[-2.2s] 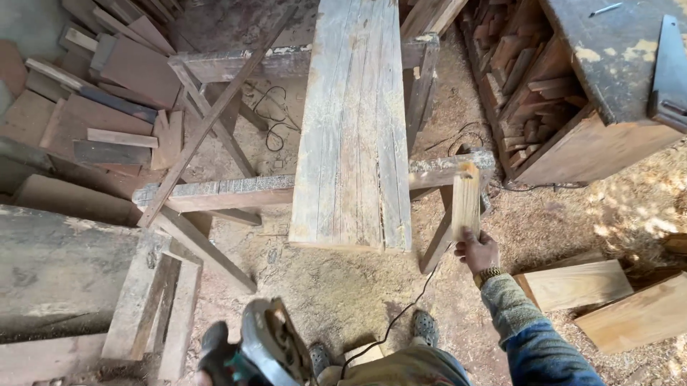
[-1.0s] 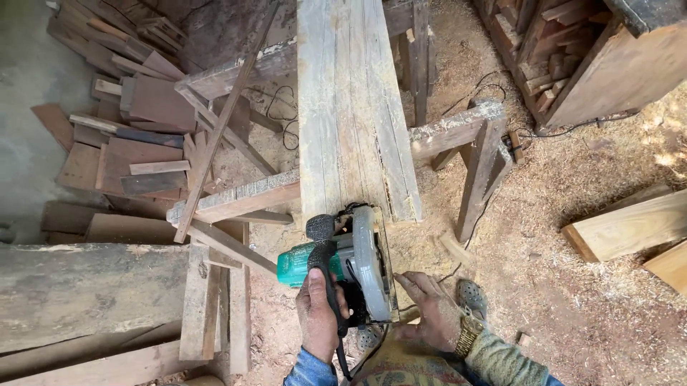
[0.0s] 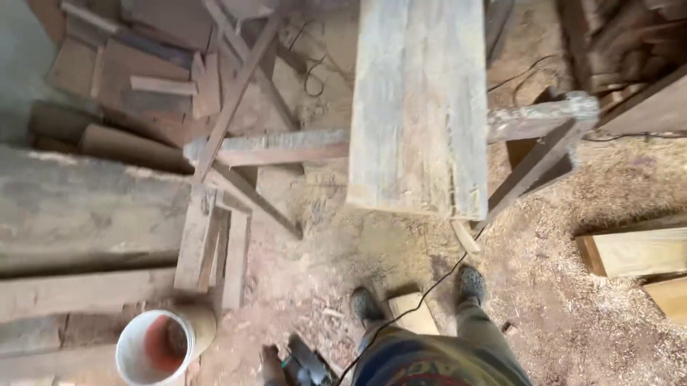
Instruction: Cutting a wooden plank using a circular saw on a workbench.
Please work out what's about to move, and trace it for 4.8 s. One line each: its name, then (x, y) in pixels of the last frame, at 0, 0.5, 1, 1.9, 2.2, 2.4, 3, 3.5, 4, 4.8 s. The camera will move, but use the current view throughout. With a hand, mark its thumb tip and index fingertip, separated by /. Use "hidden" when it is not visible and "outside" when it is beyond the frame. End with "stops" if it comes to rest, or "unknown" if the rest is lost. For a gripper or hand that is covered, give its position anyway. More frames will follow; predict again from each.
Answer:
teal and grey circular saw: (308, 365) (307, 282) (394, 238) (402, 254) (401, 253) (402, 250) (403, 246) (402, 243) (405, 237) (408, 232)
left hand: (252, 326)/(271, 325) (255, 299)/(288, 284) (360, 243)/(383, 242) (363, 273)/(387, 276) (361, 276)/(385, 277) (359, 277)/(384, 276) (358, 274)/(384, 273) (354, 273)/(381, 271) (357, 269)/(383, 267) (358, 261)/(386, 260)
right hand: (587, 341)/(598, 353) (444, 277)/(445, 270) (421, 310)/(437, 264) (428, 328)/(444, 279) (424, 323)/(440, 277) (429, 322)/(445, 276) (421, 318)/(440, 274) (423, 319)/(441, 270) (408, 314)/(409, 282) (421, 310)/(443, 260)

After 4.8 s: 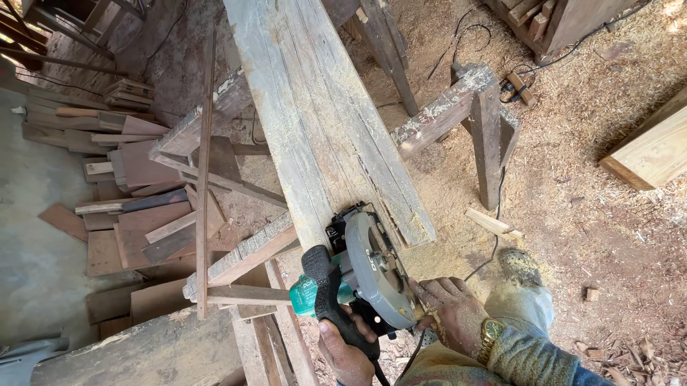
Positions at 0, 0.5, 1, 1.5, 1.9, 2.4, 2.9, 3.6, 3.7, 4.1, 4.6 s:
teal and grey circular saw: (355, 274) (355, 276) (352, 272) (350, 269) (348, 266) (354, 265) (352, 258) (351, 276) (348, 274) (348, 259) (345, 254)
left hand: (318, 326)/(348, 309) (317, 324)/(349, 310) (313, 323)/(342, 307) (310, 314)/(339, 301) (308, 309)/(338, 296) (300, 314)/(334, 297) (300, 314)/(330, 294) (304, 334)/(338, 314) (301, 330)/(334, 309) (295, 316)/(330, 296) (290, 309)/(325, 288)
right hand: (414, 334)/(409, 277) (382, 259)/(387, 245) (370, 221)/(367, 223) (365, 216)/(369, 217) (361, 218)/(367, 210) (387, 326)/(405, 242) (394, 317)/(407, 243) (398, 336)/(408, 272) (395, 332)/(404, 268) (391, 315)/(402, 254) (389, 304)/(401, 246)

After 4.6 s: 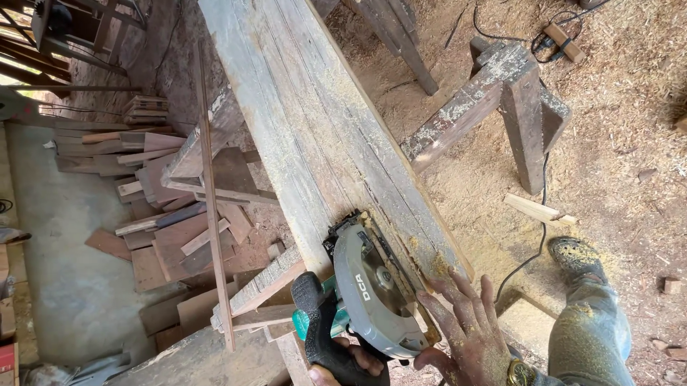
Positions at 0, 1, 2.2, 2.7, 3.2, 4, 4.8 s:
teal and grey circular saw: (360, 294) (352, 274) (346, 254) (342, 248) (338, 242) (332, 233) (329, 229)
left hand: (304, 369)/(341, 336) (291, 348)/(329, 318) (286, 320)/(323, 296) (282, 316)/(321, 290) (277, 310)/(316, 284) (272, 299)/(310, 274) (269, 295)/(308, 270)
right hand: (410, 368)/(418, 296) (398, 347)/(409, 266) (395, 319)/(407, 244) (391, 309)/(404, 238) (386, 304)/(399, 232) (376, 294)/(390, 221) (375, 288)/(388, 216)

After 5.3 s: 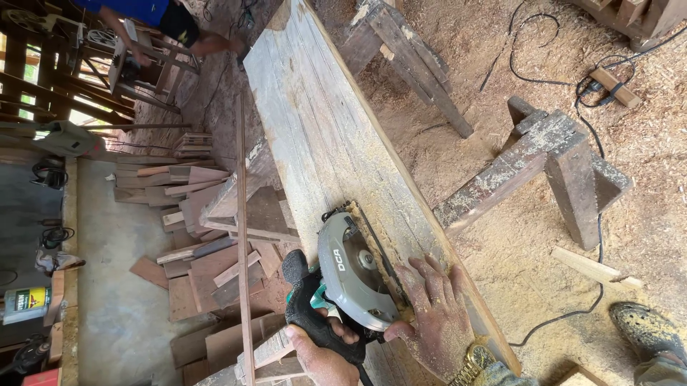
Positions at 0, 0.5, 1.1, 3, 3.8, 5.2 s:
teal and grey circular saw: (343, 273) (343, 272) (341, 269) (344, 275) (332, 289) hidden
left hand: (282, 333)/(321, 312) (282, 334)/(320, 309) (279, 330)/(318, 307) (298, 326)/(318, 304) (317, 303)/(332, 295) unknown
right hand: (380, 338)/(397, 268) (380, 337)/(397, 267) (378, 333)/(397, 263) (435, 295)/(454, 257) (462, 318)/(460, 275) outside/(367, 350)

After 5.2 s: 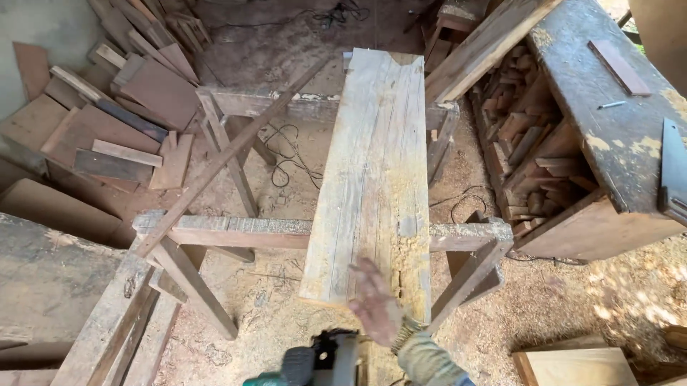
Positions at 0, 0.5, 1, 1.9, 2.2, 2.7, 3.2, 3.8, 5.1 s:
teal and grey circular saw: hidden hidden outside (348, 335) (345, 334) (349, 335) (345, 338) (341, 348) (352, 333)
right hand: (351, 299)/(349, 266) (408, 257)/(423, 229) (365, 331)/(363, 294) outside/(389, 370) outside/(391, 373) outside/(390, 375) outside/(384, 377) outside outside/(384, 374)

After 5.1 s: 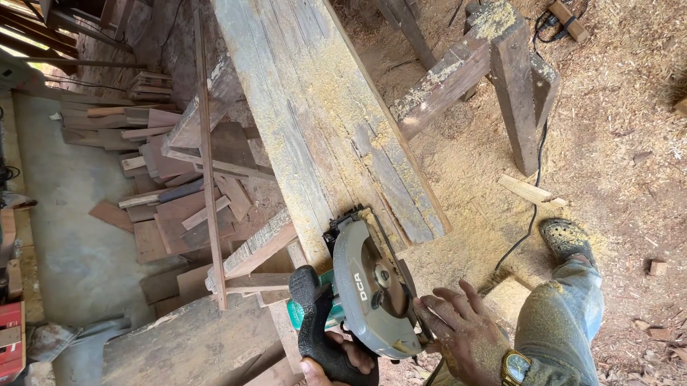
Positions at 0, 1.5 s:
teal and grey circular saw: (356, 289) (351, 272)
left hand: (299, 364)/(338, 336) (291, 339)/(328, 315)
right hand: (423, 351)/(413, 303) (427, 317)/(407, 285)

